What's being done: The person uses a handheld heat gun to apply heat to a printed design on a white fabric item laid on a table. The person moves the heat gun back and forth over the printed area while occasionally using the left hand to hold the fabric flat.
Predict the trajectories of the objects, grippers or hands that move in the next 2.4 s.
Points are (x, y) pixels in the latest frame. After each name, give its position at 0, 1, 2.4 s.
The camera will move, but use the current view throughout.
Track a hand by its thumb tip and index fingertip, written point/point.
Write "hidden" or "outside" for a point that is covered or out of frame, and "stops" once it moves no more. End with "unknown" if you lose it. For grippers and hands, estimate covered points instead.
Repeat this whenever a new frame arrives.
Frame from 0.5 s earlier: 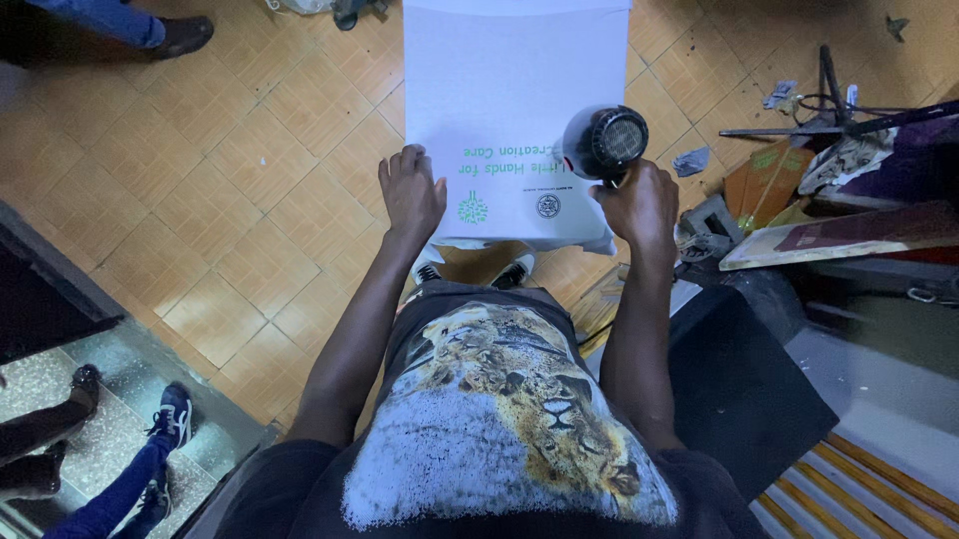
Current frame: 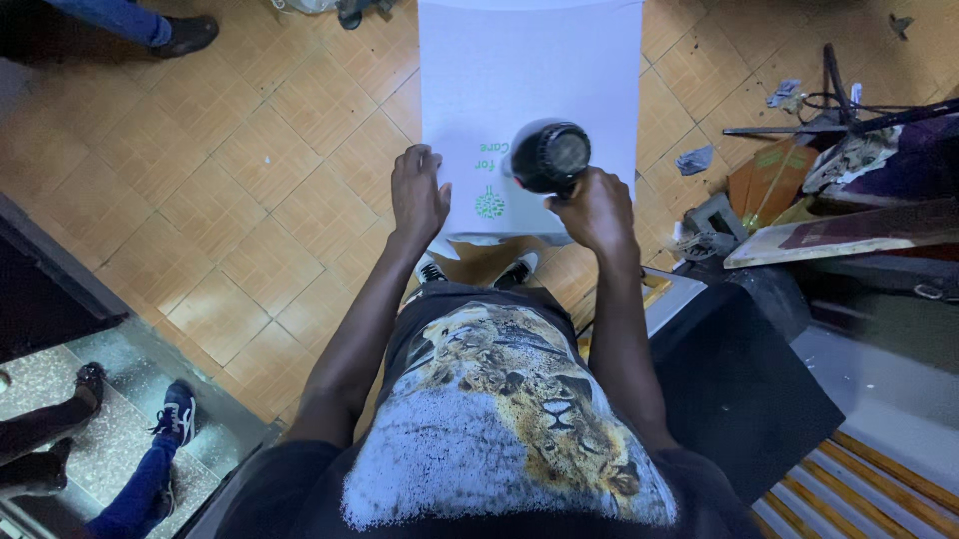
black heat gun: (551, 159) (520, 199) (625, 167)
left hand: (448, 186)/(440, 161) (428, 190)/(426, 175) (454, 189)/(456, 179)
right hand: (552, 201)/(565, 192) (532, 230)/(546, 220) (615, 214)/(636, 209)

